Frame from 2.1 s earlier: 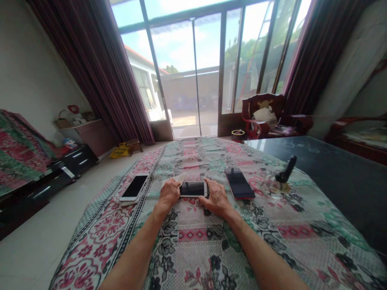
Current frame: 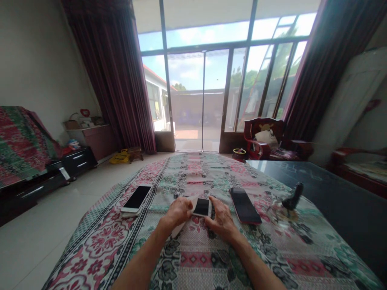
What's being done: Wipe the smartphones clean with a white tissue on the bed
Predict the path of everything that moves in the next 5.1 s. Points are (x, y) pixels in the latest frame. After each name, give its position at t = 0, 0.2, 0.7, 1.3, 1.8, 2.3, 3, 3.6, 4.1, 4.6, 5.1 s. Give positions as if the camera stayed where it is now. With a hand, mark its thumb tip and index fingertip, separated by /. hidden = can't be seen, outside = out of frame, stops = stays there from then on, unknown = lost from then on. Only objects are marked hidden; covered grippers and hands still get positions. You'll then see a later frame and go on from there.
white tissue: (180, 226) (173, 222) (191, 202) (199, 205) (180, 210) (191, 199) (182, 206) (184, 220) (195, 208) (190, 212) (198, 218)
left hand: (189, 212)/(192, 210) (181, 209)/(184, 207) (189, 210)/(190, 211) (195, 216)/(200, 219) (180, 206)/(186, 204) (188, 206)/(195, 202) (185, 202)/(191, 197) (190, 209)/(195, 203) (199, 210)/(200, 192) (183, 197)/(185, 194) (182, 198)/(185, 196)
right hand: (209, 217)/(208, 197) (208, 216)/(207, 197) (209, 217)/(208, 197) (210, 217)/(209, 196) (209, 216)/(209, 196) (213, 209)/(213, 196) (213, 208)/(212, 198) (214, 208)/(213, 197) (211, 208)/(210, 197) (196, 215)/(195, 201) (215, 204)/(210, 193)

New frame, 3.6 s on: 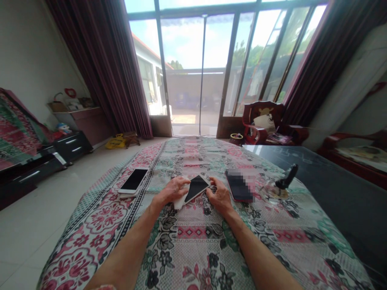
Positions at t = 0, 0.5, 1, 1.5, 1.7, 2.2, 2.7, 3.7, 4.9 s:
white smartphone: (196, 188) (199, 188) (197, 192) (194, 192) (193, 192) (191, 192) (194, 188) (189, 184) (188, 184)
white tissue: (181, 200) (191, 189) (186, 192) (194, 198) (192, 198) (203, 183) (213, 178) (204, 190) (205, 198)
left hand: (186, 190)/(192, 184) (196, 190)/(196, 174) (180, 179)/(182, 176) (179, 180)/(181, 178) (176, 182)/(178, 185) (181, 184)/(182, 179) (196, 198)/(195, 178) (189, 196)/(196, 177) (191, 199)/(195, 176)
right hand: (210, 188)/(209, 178) (207, 188)/(206, 179) (192, 195)/(192, 183) (211, 185)/(206, 174) (200, 189)/(197, 182) (210, 181)/(208, 179) (220, 174)/(219, 172) (204, 182)/(202, 180) (201, 187)/(197, 183)

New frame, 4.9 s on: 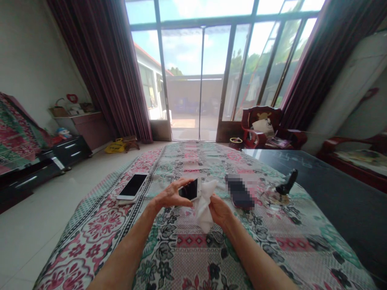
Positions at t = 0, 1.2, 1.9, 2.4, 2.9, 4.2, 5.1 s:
white smartphone: (188, 190) (186, 190) (188, 194) (187, 195) (184, 194) (184, 200) (184, 197)
white tissue: (205, 205) (210, 213) (211, 211) (212, 213) (210, 215) (211, 208) hidden
left hand: (191, 205)/(195, 181) (188, 205)/(193, 182) (189, 210)/(196, 185) (188, 210)/(196, 187) (186, 210)/(193, 186) (170, 203)/(183, 185) (182, 209)/(190, 189)
right hand: (201, 193)/(197, 188) (200, 190)/(200, 195) (203, 187)/(204, 193) (203, 188)/(203, 194) (199, 192)/(201, 198) (207, 184)/(209, 190) unknown

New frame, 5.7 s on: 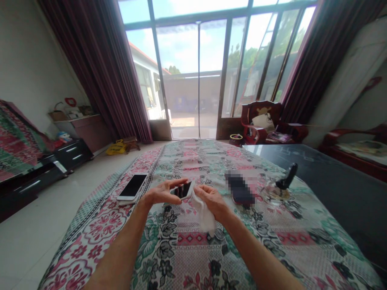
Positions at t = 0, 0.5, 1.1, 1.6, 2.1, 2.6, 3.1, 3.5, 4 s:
left hand: (179, 203)/(188, 181) (180, 204)/(188, 181) (181, 204)/(188, 182) (180, 204)/(188, 182) (184, 208)/(192, 186) (186, 209)/(193, 186) (184, 205)/(191, 183) (183, 202)/(188, 181) (182, 207)/(189, 185)

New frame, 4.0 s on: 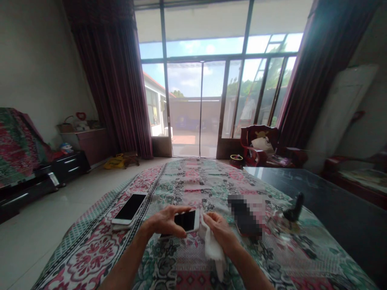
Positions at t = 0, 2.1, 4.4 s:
white smartphone: (184, 221) (231, 206) (243, 212)
white tissue: (213, 246) (209, 264) (209, 264)
left hand: (183, 236)/(191, 210) (215, 194)/(214, 190) unknown
right hand: (201, 214)/(202, 223) (234, 222)/(241, 207) (194, 218)/(191, 215)

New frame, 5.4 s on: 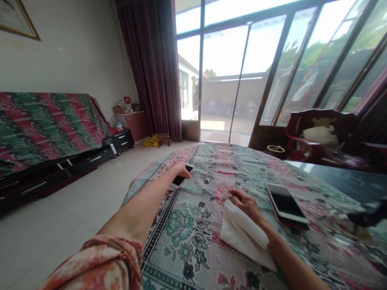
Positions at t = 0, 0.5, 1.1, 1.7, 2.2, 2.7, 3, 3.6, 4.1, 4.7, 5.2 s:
white tissue: (243, 234) (233, 228) (231, 223) (237, 219) (225, 196) (227, 194) (225, 195) (228, 202) (227, 190) (228, 197) (228, 195)
white smartphone: (182, 176) (212, 197) (211, 199) (220, 204) (224, 211) (230, 210) (230, 212) (232, 217) (232, 205) hidden hidden
left hand: (188, 179)/(187, 172) (220, 202)/(214, 188) (208, 196)/(209, 186) (214, 200)/(216, 191) (223, 213)/(224, 193) (229, 225)/(228, 196) (224, 221)/(227, 204) (224, 222)/(226, 222) (223, 213)/(227, 216) stops
right hand: (233, 195)/(229, 193) (243, 226)/(236, 217) (242, 231)/(236, 221) (248, 225)/(242, 223) (233, 198)/(228, 193) (235, 199)/(231, 190) (234, 201)/(228, 193) (229, 199)/(222, 195) (227, 189)/(223, 183) (228, 202)/(223, 191) (225, 199)/(224, 188)

